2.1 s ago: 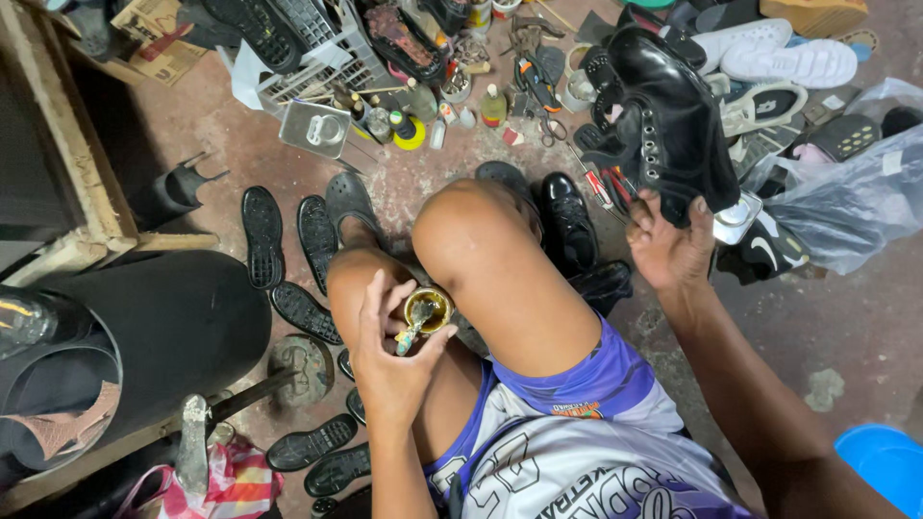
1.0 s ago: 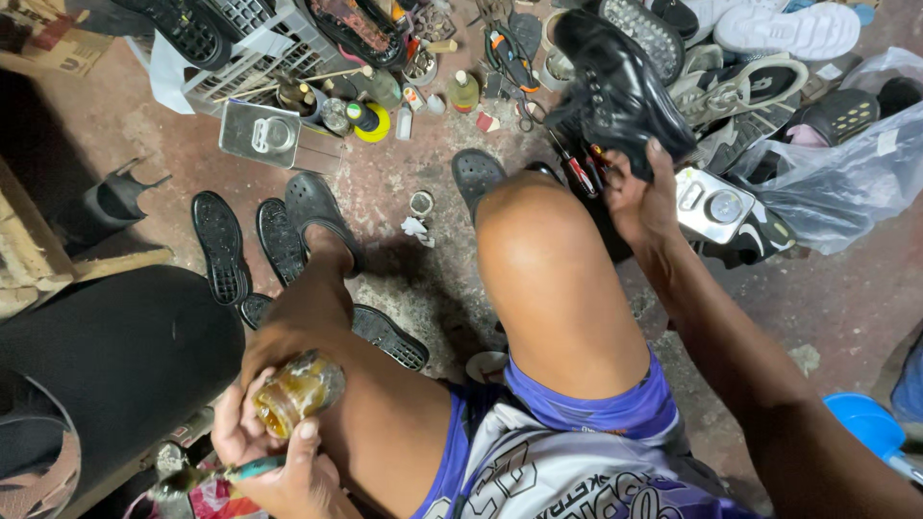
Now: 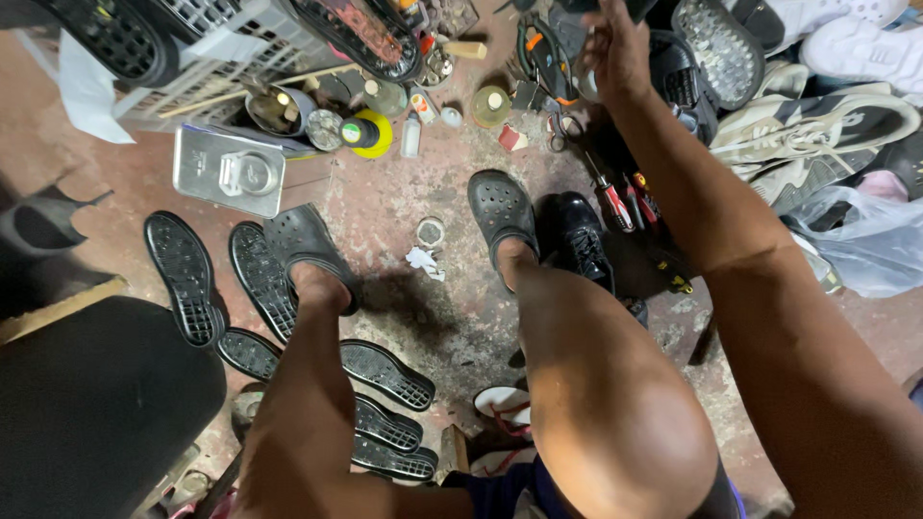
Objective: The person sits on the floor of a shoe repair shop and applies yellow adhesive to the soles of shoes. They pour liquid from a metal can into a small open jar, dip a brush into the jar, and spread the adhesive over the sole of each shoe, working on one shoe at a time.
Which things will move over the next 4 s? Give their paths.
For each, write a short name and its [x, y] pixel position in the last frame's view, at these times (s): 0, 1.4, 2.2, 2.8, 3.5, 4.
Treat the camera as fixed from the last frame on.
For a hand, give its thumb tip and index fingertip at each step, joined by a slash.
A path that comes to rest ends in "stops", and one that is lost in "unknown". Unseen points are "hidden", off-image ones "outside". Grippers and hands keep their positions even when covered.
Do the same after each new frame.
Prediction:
black leather lace-up shoe: [598, 4] [578, 22] [583, 30] [577, 40] hidden hidden
left hand: [344, 257]/[302, 243] [338, 258]/[301, 248] [337, 258]/[301, 247] [338, 253]/[299, 243] outside outside
right hand: outside [560, 15]/[577, 11] [571, 10]/[579, 13] [567, 39]/[581, 27] [603, 359]/[589, 346] outside

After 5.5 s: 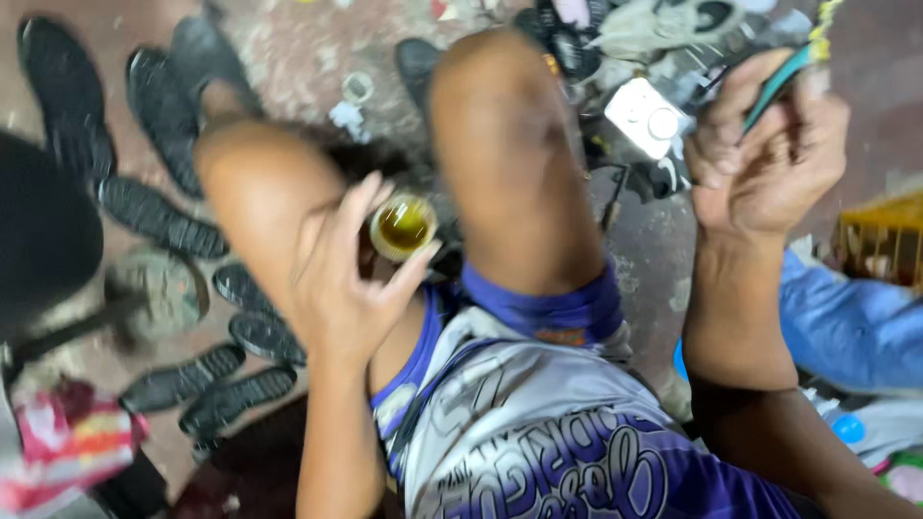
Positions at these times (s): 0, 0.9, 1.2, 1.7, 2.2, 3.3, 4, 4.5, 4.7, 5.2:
teal-handled glue brush: [796, 65] [162, 21] [159, 105] [142, 130] [406, 93] [315, 118] [247, 143] [247, 142] [265, 150] [260, 134]
rectangular metal adhesive can: [645, 118] [645, 118] [649, 115] [659, 89] [678, 71] [614, 133] [602, 187] [543, 179] [540, 177] [508, 197]
small glue-coated can stopper: hidden hidden hidden hidden hidden [399, 161] [313, 132] [300, 149] [310, 146] [313, 144]
left hand: [427, 251]/[373, 183] [266, 94]/[267, 105] [264, 116]/[245, 152] [276, 125]/[243, 170] [586, 240]/[445, 80] [381, 188]/[370, 151] [313, 135]/[292, 129] [303, 145]/[265, 145] [313, 148]/[268, 137] [316, 141]/[279, 135]
right hand: [828, 80]/[749, 106] [540, 117]/outside [634, 155]/[703, 84] [649, 136]/[708, 64] [671, 165]/[759, 13] [567, 187]/outside [685, 265]/[575, 63] [629, 252]/[475, 54] [623, 249]/[469, 54] [587, 276]/[420, 81]

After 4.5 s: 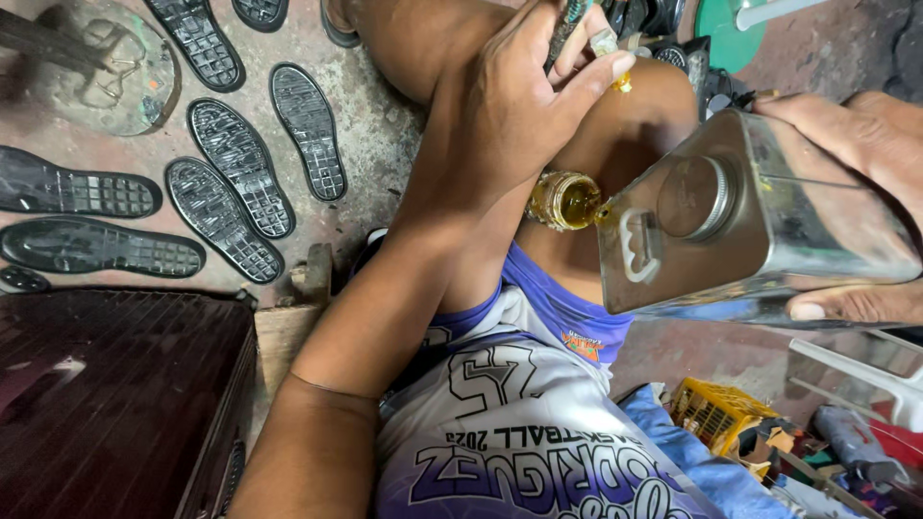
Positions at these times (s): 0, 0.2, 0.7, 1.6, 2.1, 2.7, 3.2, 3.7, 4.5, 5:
teal-handled glue brush: [571, 17] [565, 35] [571, 20] [561, 29] [562, 25] [559, 35] [555, 30] [553, 29] [554, 24] outside
rectangular metal adhesive can: [750, 216] [750, 213] [757, 210] [774, 205] [786, 203] [803, 217] [809, 235] [809, 233] [825, 241] [848, 269]
left hand: [622, 58]/[580, 32] [616, 67]/[578, 28] [621, 64]/[581, 35] [618, 62]/[577, 31] [616, 60]/[580, 11] [615, 62]/[576, 25] [615, 61]/[583, 39] [614, 52]/[582, 30] [617, 50]/[588, 31] [612, 52]/[585, 39]
right hand: [775, 303]/[776, 100] [769, 300]/[769, 97] [762, 302]/[759, 87] [750, 117]/[769, 105] [774, 95]/[776, 115] [806, 76]/[791, 108] [806, 89]/[790, 127] [800, 91]/[786, 135] [795, 150]/[814, 116] [828, 295]/[872, 101]

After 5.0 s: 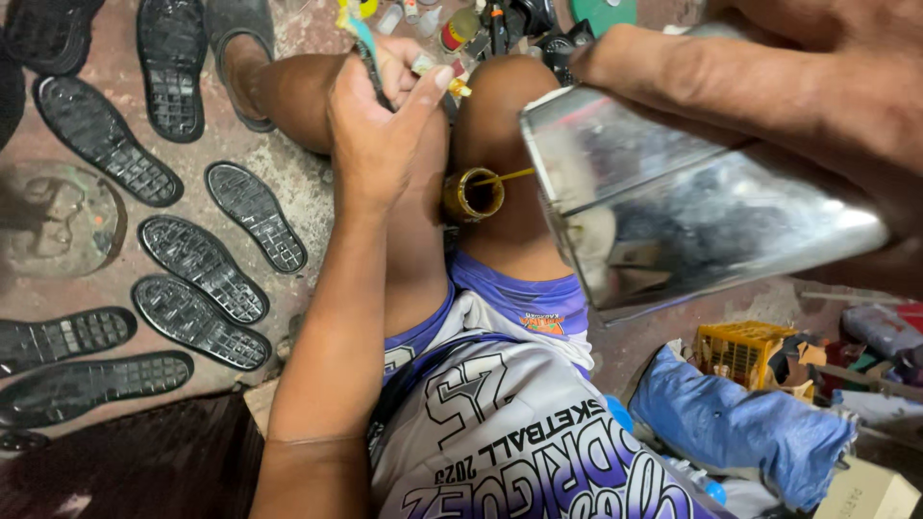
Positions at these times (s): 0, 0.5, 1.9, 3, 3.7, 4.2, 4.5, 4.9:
small glass adhesive jar: [473, 195] [473, 195] [473, 195] [473, 195] [473, 195] [493, 191] [494, 113] [423, 38]
teal-handled glue brush: [362, 40] [344, 41] [316, 54] [381, 190] [431, 200] [415, 215] [432, 85] [384, 57]
rectangular metal adhesive can: [692, 195] [689, 207] [715, 165] [628, 136] [634, 125] [616, 172] [611, 185] [606, 196]
small glue-coated can stopper: [441, 76] [432, 80] [418, 93] [480, 176] [476, 195] hidden hidden hidden
left hand: [443, 74]/[416, 71] [432, 79]/[390, 92] [414, 91]/[367, 107] [477, 190]/[424, 210] [489, 224]/[433, 196] [505, 222]/[451, 206] [503, 138]/[428, 119] [432, 58]/[362, 50]
right hand: [671, 225]/[609, 50] [707, 267]/[559, 59] [660, 274]/[560, 81] [653, 202]/[603, 56] [647, 215]/[585, 65] unknown

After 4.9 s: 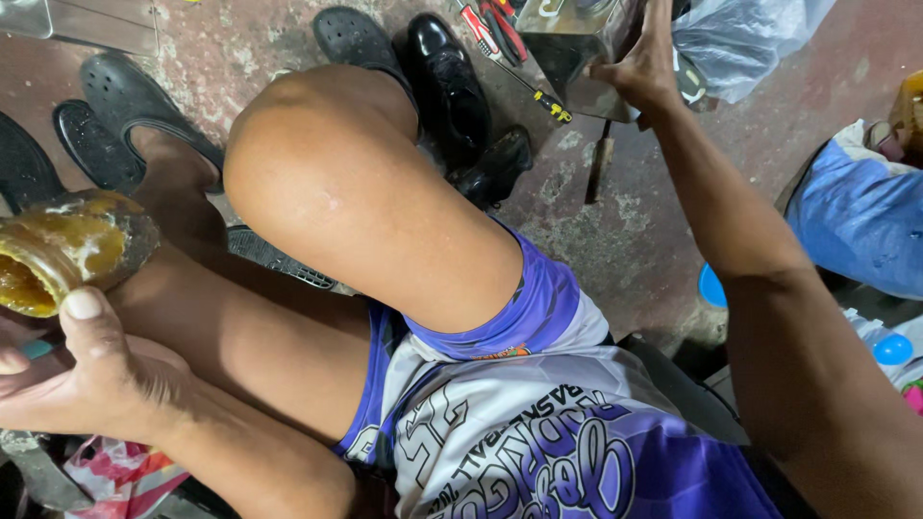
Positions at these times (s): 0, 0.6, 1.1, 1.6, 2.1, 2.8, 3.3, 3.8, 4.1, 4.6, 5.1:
small glass adhesive jar: [69, 252] [86, 249] [35, 250] [102, 219] [199, 275] [197, 290] [195, 301] stops
teal-handled glue brush: [32, 349] hidden hidden outside [154, 333] outside outside [104, 510] outside [73, 337] [303, 248]
rectangular metal adhesive can: [580, 43] [603, 38] [594, 35] stops
black leather lace-up shoe: [448, 84] [448, 84] [448, 84] [448, 84] [463, 66] outside outside outside [0, 334] [95, 309] [71, 331]
left hand: [79, 294]/[29, 329] [87, 282]/[45, 277] [73, 257]/outside [132, 239]/[24, 257] [222, 312]/[137, 323] outside outside [151, 453]/[138, 475] [154, 452]/[157, 450] [74, 449]/[109, 450] [47, 476]/[37, 402]
right hand: [589, 73]/outside [595, 61]/[631, 17] [576, 99]/[592, 81] [453, 141]/[455, 118] [475, 102]/[482, 114] [239, 275]/[155, 339] [178, 399]/[148, 449] outside outside [137, 406]/[145, 343] [352, 272]/[318, 221]

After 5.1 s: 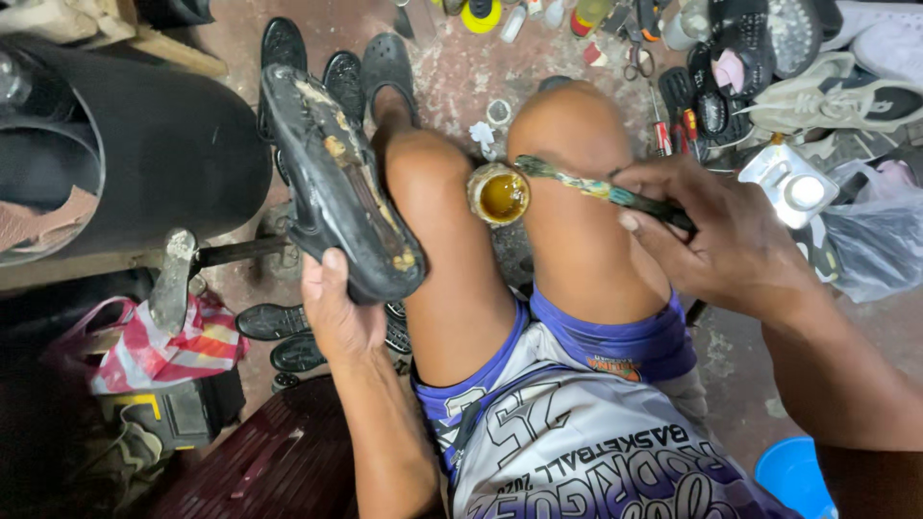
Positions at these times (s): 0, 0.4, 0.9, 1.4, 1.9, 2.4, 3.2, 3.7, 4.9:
teal-handled glue brush: [606, 192] [583, 209] [518, 209] [565, 201] [593, 173] [521, 187] [487, 258] [477, 235] [466, 266]
black leather lace-up shoe: [340, 185] [254, 198] [301, 228] [345, 204] [408, 201] [419, 210] [332, 168] [360, 166] [325, 177]
left hand: [328, 255]/[327, 210] [325, 292]/[293, 244] [282, 324]/[282, 260] [358, 317]/[352, 261] [366, 325]/[380, 240] [374, 336]/[390, 242] [375, 278]/[346, 216] [413, 283]/[390, 232] [365, 276]/[335, 220]
right hand: [631, 224]/[633, 178] [630, 235]/[619, 182] [573, 241]/[559, 220] [605, 208]/[581, 187] [648, 182]/[620, 156] [554, 196]/[537, 172] [514, 291]/[495, 246] [503, 275]/[484, 223] [500, 297]/[474, 255]

